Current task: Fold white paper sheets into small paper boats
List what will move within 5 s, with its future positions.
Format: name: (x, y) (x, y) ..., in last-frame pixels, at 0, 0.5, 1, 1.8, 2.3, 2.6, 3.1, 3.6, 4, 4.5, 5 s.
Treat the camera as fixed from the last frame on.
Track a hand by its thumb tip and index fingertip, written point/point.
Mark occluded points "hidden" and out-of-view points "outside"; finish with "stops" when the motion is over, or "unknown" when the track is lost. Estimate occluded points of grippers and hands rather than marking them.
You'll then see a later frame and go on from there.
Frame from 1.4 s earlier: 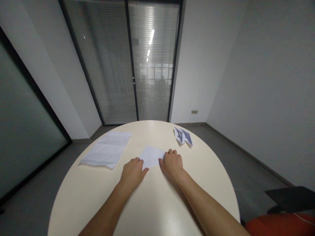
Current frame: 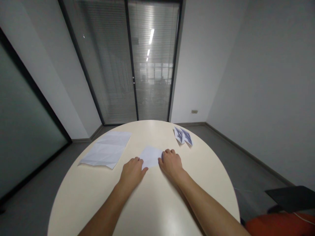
left hand: (145, 167)/(142, 166) (146, 166)/(142, 166) (145, 162)/(141, 164) (138, 160)/(139, 156) (137, 161)/(140, 155) (137, 161)/(142, 155) (142, 163)/(147, 160) (148, 162)/(148, 159) (149, 163)/(148, 157) (146, 162)/(145, 155) (149, 165)/(145, 155)
right hand: (160, 157)/(164, 157) (157, 157)/(162, 159) (162, 158)/(163, 155) (166, 151)/(164, 149) (165, 152)/(164, 147) (165, 152)/(163, 146) (148, 167)/(145, 158) (157, 160)/(157, 155) (157, 159)/(157, 161) (157, 163)/(155, 162) (155, 166)/(152, 162)

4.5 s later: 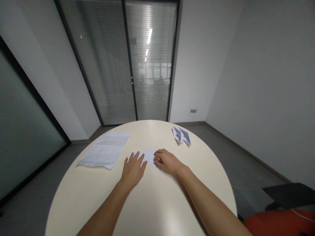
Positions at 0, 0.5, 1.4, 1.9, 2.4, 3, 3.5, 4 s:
left hand: (145, 162)/(144, 155) (148, 165)/(144, 155) (152, 169)/(147, 161) (149, 167)/(148, 162) (149, 164)/(151, 164) (147, 160)/(149, 163) (145, 158)/(147, 159) (142, 157)/(143, 155)
right hand: (156, 162)/(154, 162) (154, 165)/(151, 162) (155, 162)/(152, 157) (156, 167)/(151, 162) (154, 170)/(150, 159) (155, 161)/(153, 158) (157, 154)/(157, 156) (158, 153)/(157, 151)

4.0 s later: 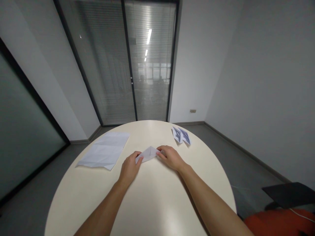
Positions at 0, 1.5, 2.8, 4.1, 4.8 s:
left hand: (141, 157)/(142, 155) (137, 161)/(136, 156) (141, 163)/(138, 165) (142, 164)/(140, 162) (137, 163)/(137, 164)
right hand: (157, 153)/(156, 151) (164, 153)/(161, 149) (157, 162)/(158, 158) (155, 160)/(157, 150) (158, 156)/(160, 156)

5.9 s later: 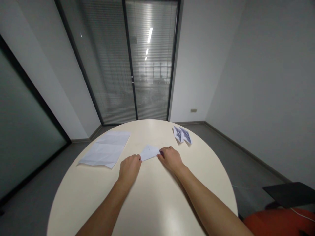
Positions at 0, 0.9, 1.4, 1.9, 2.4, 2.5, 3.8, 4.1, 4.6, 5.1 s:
small folded white paper: (150, 153) (149, 152) (150, 152) (150, 150) (152, 152) (152, 152) (149, 156) (148, 158) (150, 162) (150, 161)
left hand: (140, 160)/(139, 161) (140, 158)/(139, 161) (140, 159)/(140, 161) (140, 158)/(139, 159) (140, 157)/(141, 154) (140, 157)/(141, 153) (145, 160)/(144, 151) (146, 163)/(146, 154) (149, 167)/(150, 156) (147, 165)/(150, 156)
right hand: (159, 154)/(162, 157) (158, 154)/(160, 154) (163, 153)/(161, 149) (165, 149)/(163, 148) (166, 146)/(161, 143) (165, 145)/(160, 142) (152, 168)/(148, 166) (152, 165)/(150, 161) (150, 175)/(149, 154) (151, 165)/(150, 154)

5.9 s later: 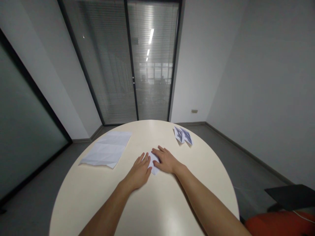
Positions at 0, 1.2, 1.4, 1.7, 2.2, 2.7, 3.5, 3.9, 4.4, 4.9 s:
left hand: (150, 167)/(151, 158) (149, 165)/(152, 160) (150, 165)/(152, 160) (150, 165)/(152, 160) (150, 168)/(152, 163) (150, 165)/(153, 161) (150, 166)/(153, 166) (150, 165)/(153, 166) (149, 161)/(151, 162) (148, 160)/(150, 160)
right hand: (154, 163)/(151, 151) (161, 155)/(162, 147) (154, 165)/(158, 149) (153, 172)/(157, 151) (154, 170)/(158, 164) (154, 170)/(154, 163) (156, 166)/(155, 167) (155, 168)/(154, 166) (157, 160)/(157, 162) (158, 158)/(156, 158)

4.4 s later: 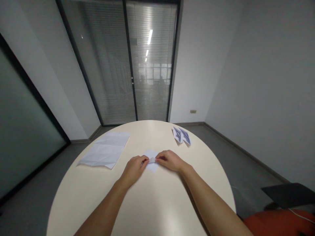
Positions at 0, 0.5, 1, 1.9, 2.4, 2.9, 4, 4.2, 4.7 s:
small folded white paper: (152, 160) (152, 162) (152, 162) (151, 162) (151, 162) (151, 163) (149, 167) stops
left hand: (147, 161)/(149, 162) (147, 160)/(148, 161) (145, 159)/(146, 159) (143, 158)/(144, 156) (142, 159)/(143, 155) (142, 160)/(148, 158) (146, 162)/(144, 158) (146, 162)/(139, 161) (145, 163)/(140, 160)
right hand: (156, 160)/(155, 162) (157, 158)/(155, 158) (157, 156)/(152, 154) (157, 155)/(153, 150) (157, 157)/(151, 153) (155, 158)/(151, 156) (154, 165)/(150, 153) stops

